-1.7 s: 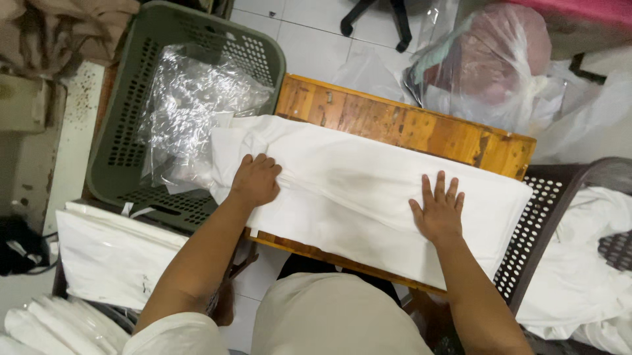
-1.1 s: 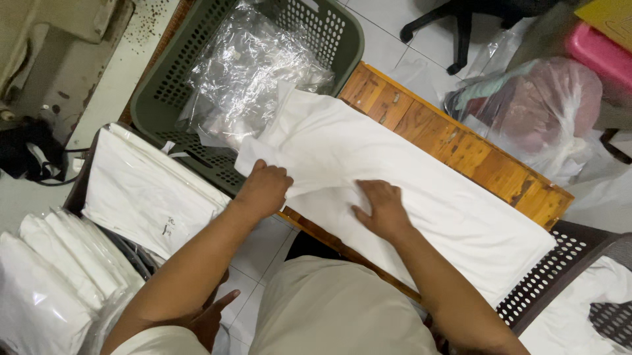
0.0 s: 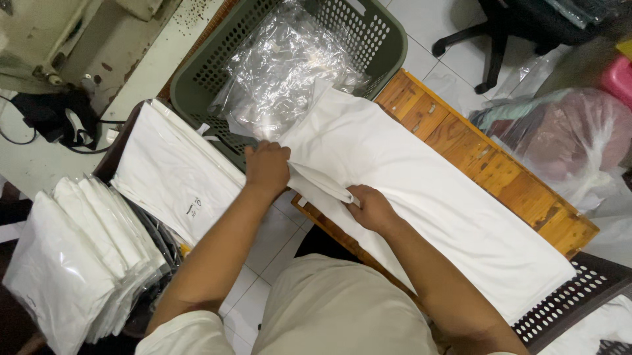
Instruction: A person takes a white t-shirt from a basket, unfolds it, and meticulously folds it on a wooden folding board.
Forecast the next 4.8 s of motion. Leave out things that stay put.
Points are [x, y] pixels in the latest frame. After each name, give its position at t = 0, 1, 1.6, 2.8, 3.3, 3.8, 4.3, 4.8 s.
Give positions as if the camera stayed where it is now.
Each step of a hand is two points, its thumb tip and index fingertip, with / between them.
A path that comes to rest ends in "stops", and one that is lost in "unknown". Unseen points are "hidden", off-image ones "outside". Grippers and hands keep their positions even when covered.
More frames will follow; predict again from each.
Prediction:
white t-shirt: [410, 202] [413, 194] [402, 186] [404, 188] [404, 186] [401, 172] [401, 176] [422, 193]
left hand: [280, 162]/[286, 160] [290, 156]/[295, 152] [292, 148]/[290, 147] [287, 128]/[280, 127] [339, 88]/[337, 78] [295, 67]/[295, 75] [317, 84]/[325, 76] [365, 85]/[365, 89]
right hand: [346, 203]/[341, 192] [355, 192]/[366, 196] [354, 192]/[359, 198] [356, 189]/[360, 199] [416, 158]/[429, 139] [427, 145]/[438, 151] [442, 153]/[453, 157] [472, 174]/[483, 183]

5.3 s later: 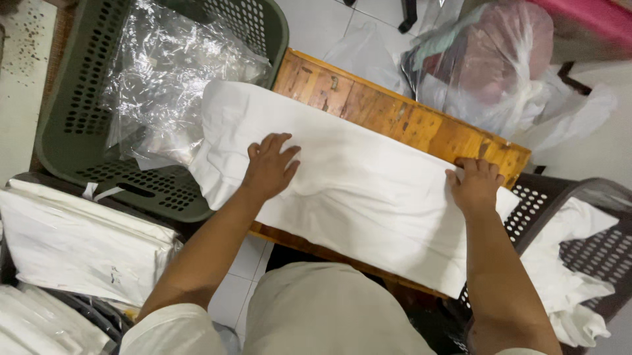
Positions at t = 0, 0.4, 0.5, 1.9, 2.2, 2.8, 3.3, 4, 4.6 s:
white t-shirt: [351, 187] [362, 194] [364, 198] [398, 209] [400, 208] [406, 210] [428, 217] [414, 202] [409, 207]
left hand: [296, 164]/[297, 152] [312, 202]/[323, 192] [303, 196]/[315, 185] [388, 233]/[391, 222] [434, 265]/[438, 254] [451, 268]/[449, 262] [504, 193]/[506, 187] [443, 258]/[438, 249] [453, 276]/[447, 262]
right hand: [450, 172]/[462, 164] [415, 240]/[422, 231] [420, 246]/[422, 238] [476, 287]/[487, 280] [467, 285]/[478, 286] [469, 288]/[467, 289] [484, 274]/[484, 277] [482, 272]/[470, 278] [475, 282]/[466, 286]

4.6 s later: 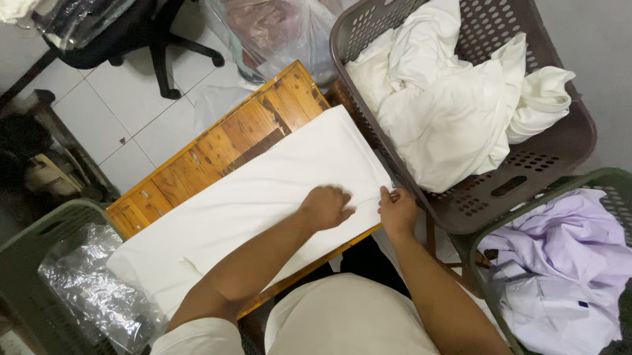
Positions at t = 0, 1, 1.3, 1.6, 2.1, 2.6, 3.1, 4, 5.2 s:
white t-shirt: [257, 209] [282, 206] [272, 210] [266, 215] [272, 211] [283, 214] [265, 219] [242, 231] [218, 232]
left hand: [350, 211]/[344, 202] [330, 129]/[340, 119] [329, 148]/[334, 135] [317, 149]/[329, 151] [316, 123]/[332, 121] [337, 125]/[349, 123] [337, 123]/[337, 127] [263, 174]/[275, 162] [314, 166]/[293, 175]
right hand: [383, 189]/[387, 196] [380, 192]/[389, 188] [375, 207]/[379, 203] [368, 216]/[361, 208] [368, 195]/[369, 190] [374, 185]/[386, 181] [362, 205]/[364, 187] [304, 243]/[301, 215] [314, 217]/[323, 209]

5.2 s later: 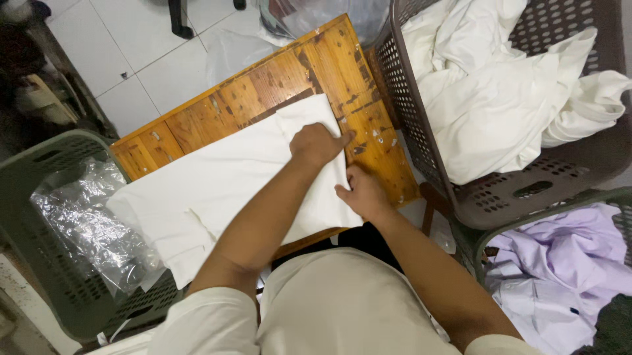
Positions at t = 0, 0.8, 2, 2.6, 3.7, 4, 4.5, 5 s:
white t-shirt: [237, 187] [269, 173] [242, 184] [241, 179] [246, 179] [247, 180] [243, 181] [240, 183]
left hand: [351, 135]/[323, 140] [409, 90]/[401, 94] [187, 188]/[163, 184] [312, 107]/[312, 103] [289, 133]/[288, 131] [287, 139]/[285, 138] [276, 168]/[276, 170] [292, 190]/[275, 177]
right hand: [337, 188]/[346, 181] [408, 162]/[416, 146] [344, 163]/[353, 132] [329, 210]/[315, 173] [334, 217]/[313, 194] [333, 221]/[317, 212] [340, 140]/[357, 130] [334, 139]/[348, 129]

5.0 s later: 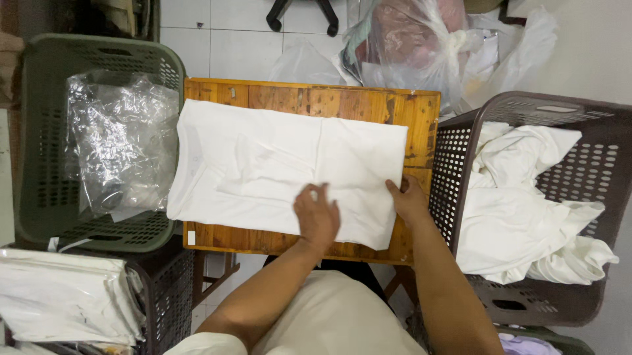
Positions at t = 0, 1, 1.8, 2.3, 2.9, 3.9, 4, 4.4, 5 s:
white t-shirt: [288, 174] [317, 171] [233, 183] [232, 182] [217, 179] [245, 169] [244, 168] [268, 166] [300, 178]
left hand: [333, 203]/[327, 185] [419, 216]/[416, 209] [223, 217]/[226, 198] [204, 227]/[205, 226] [189, 219]/[189, 223] [290, 230]/[288, 237] [285, 232]/[283, 239] [249, 244]/[248, 235] [238, 176]/[226, 163]
right hand: [386, 180]/[396, 178] [425, 158]/[448, 136] [233, 138]/[232, 129] [217, 133]/[219, 126] [191, 122]/[200, 116] [287, 132]/[295, 122] [293, 133]/[303, 129] [336, 183]/[349, 186] [354, 160]/[367, 150]

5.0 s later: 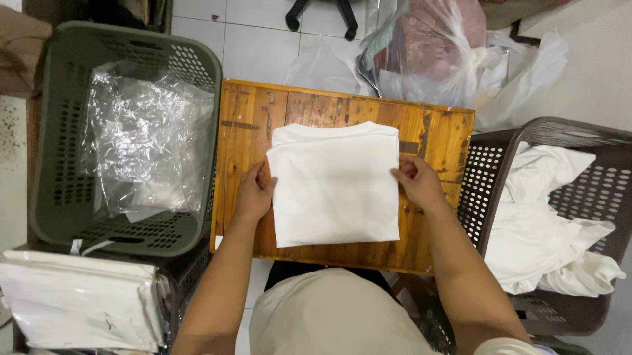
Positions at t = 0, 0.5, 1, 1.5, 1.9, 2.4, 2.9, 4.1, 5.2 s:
white t-shirt: [335, 185] [336, 179] [341, 169] [346, 169] [347, 167] [345, 162] [344, 163] [342, 170] [344, 171]
left hand: [274, 180]/[260, 166] [282, 153]/[280, 142] [294, 161]/[292, 147] [297, 148]/[295, 140] [290, 134]/[290, 132] [282, 134]/[285, 136] [287, 192]/[278, 185] [278, 175]/[277, 179] [336, 163]/[326, 139]
right hand: [390, 171]/[402, 162] [389, 150]/[391, 150] [383, 165]/[388, 163] [398, 157]/[400, 152] [406, 154]/[403, 152] [407, 138]/[405, 137] [393, 194]/[397, 195] [398, 185]/[400, 195] [358, 157]/[367, 138]

